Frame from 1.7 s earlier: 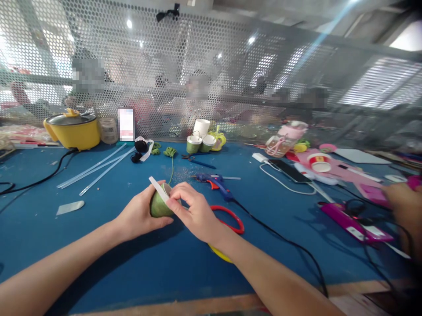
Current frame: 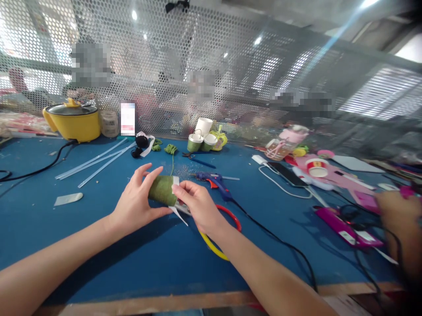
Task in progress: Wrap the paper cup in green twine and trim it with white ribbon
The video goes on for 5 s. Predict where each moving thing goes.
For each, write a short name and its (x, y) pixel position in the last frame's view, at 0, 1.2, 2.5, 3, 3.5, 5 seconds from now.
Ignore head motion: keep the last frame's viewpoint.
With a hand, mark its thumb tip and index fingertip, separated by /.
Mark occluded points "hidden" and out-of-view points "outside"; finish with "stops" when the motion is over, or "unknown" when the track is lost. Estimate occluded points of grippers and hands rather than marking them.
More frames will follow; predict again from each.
paper cup wrapped in green twine: (164, 190) (156, 180) (156, 184) (158, 184) (156, 184) (153, 189)
white ribbon: (175, 186) (168, 185) (170, 188) (170, 189) (168, 189) (164, 199)
blue hot glue gun: (214, 180) (214, 180) (214, 180) (214, 180) (214, 180) (204, 192)
left hand: (170, 207)/(164, 168) (156, 190)/(152, 166) (164, 192)/(156, 178) (168, 190)/(156, 179) (165, 189)/(155, 179) (159, 199)/(159, 180)
right hand: (172, 184)/(178, 195) (171, 187)/(167, 202) (168, 193)/(169, 200) (168, 195)/(170, 202) (184, 184)/(186, 192) (202, 197)/(199, 199)

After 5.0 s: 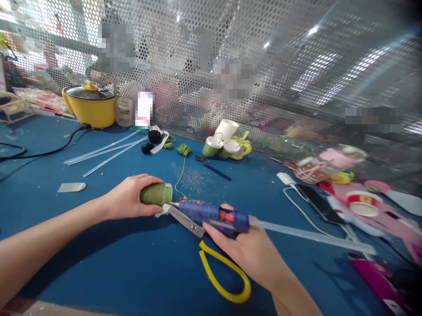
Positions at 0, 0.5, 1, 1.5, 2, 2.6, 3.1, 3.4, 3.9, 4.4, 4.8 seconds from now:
blue hot glue gun: (214, 215) (217, 214) (220, 212) (219, 214) (217, 217) (222, 211) (223, 217) (223, 216) (227, 209) stops

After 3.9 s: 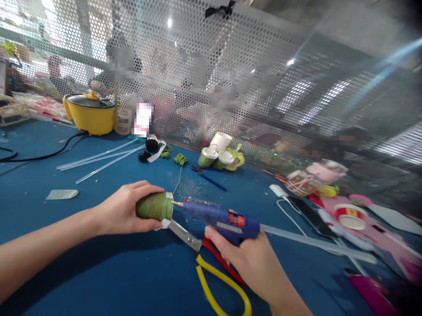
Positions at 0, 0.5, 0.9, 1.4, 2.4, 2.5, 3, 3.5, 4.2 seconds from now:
blue hot glue gun: (224, 219) (223, 218) (221, 219) (219, 211) stops
left hand: (158, 222)/(165, 193) (158, 220)/(165, 192) (159, 220)/(165, 192) (157, 220)/(164, 191) (159, 221)/(165, 193) (159, 220)/(165, 193) (159, 219)/(164, 192) (159, 218)/(165, 192) (163, 213)/(162, 197)
right hand: (209, 226)/(203, 229) (207, 227)/(206, 235) (204, 228)/(203, 233) (204, 220)/(211, 233) (205, 221)/(216, 241) (205, 220)/(215, 239) (204, 223)/(211, 239) (205, 220)/(209, 236) (204, 225)/(221, 250)

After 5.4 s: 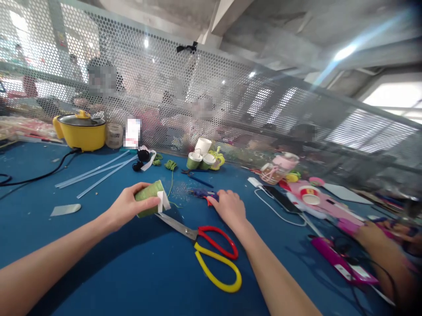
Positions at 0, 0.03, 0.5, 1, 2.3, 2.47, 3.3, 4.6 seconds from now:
paper cup wrapped in green twine: (152, 198) (151, 199) (156, 204) (158, 209) (152, 221) (151, 221) (151, 221) (152, 210)
white ribbon: (161, 201) (161, 202) (169, 214) (169, 209) (163, 213) (163, 214) (163, 210) (166, 200)
left hand: (161, 197)/(157, 190) (162, 198)/(157, 190) (167, 214)/(161, 195) (165, 215)/(161, 196) (162, 202)/(158, 199) (162, 204)/(165, 196) (169, 214)/(165, 205) (155, 193)/(165, 212)
right hand: (209, 195)/(210, 198) (206, 196)/(206, 197) (168, 212)/(166, 211) (173, 213)/(174, 218) (169, 223)/(170, 230) (169, 225)/(168, 231) (165, 219)/(169, 227) (179, 199)/(179, 201)

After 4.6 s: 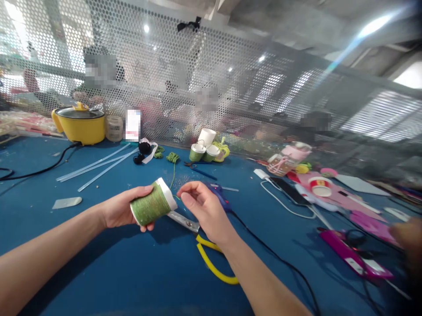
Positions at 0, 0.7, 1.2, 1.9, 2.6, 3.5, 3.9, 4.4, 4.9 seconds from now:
paper cup wrapped in green twine: (153, 203) (156, 207) (154, 220) (154, 206) (158, 204) (151, 214) (158, 202) (158, 202) (158, 196)
white ribbon: (167, 193) (169, 201) (170, 220) (169, 200) (164, 203) (162, 208) (172, 195) (172, 201) (171, 198)
left hand: (155, 186)/(166, 204) (162, 202)/(165, 198) (164, 210)/(164, 212) (160, 191)/(166, 201) (160, 195)/(158, 197) (164, 195)/(160, 192) (163, 193)/(164, 192) (166, 213)/(162, 192) (159, 207)/(166, 183)
right hand: (181, 192)/(181, 194) (172, 198)/(171, 205) (174, 198)/(179, 204) (169, 208)/(171, 212) (165, 213)/(172, 222) (163, 219)/(170, 227) (171, 203)/(172, 211) (175, 193)/(173, 203) (185, 188)/(184, 194)

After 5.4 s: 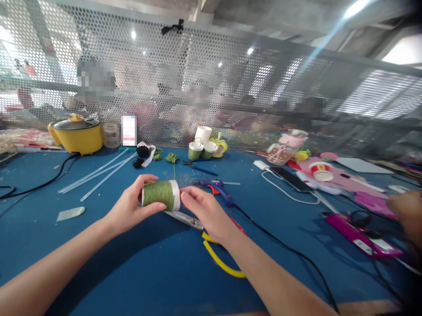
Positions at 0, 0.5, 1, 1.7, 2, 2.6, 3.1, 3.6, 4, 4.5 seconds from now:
paper cup wrapped in green twine: (160, 196) (159, 205) (160, 213) stops
white ribbon: (175, 195) (170, 205) (170, 208) stops
blue hot glue gun: (216, 186) (216, 186) (216, 186) (214, 185) (211, 177) (207, 201) (208, 202) (208, 203) (207, 199) (208, 203)
left hand: (163, 203)/(158, 182) (166, 209)/(171, 198) (167, 210)/(170, 211) stops
right hand: (180, 192)/(174, 197) (169, 214)/(171, 218) (168, 217)/(171, 218) (220, 196)/(220, 194) (212, 191)/(213, 195) (202, 215)/(215, 227) (204, 217)/(220, 230) (203, 218)/(214, 225) (201, 214)/(217, 224) (203, 217)/(219, 228)

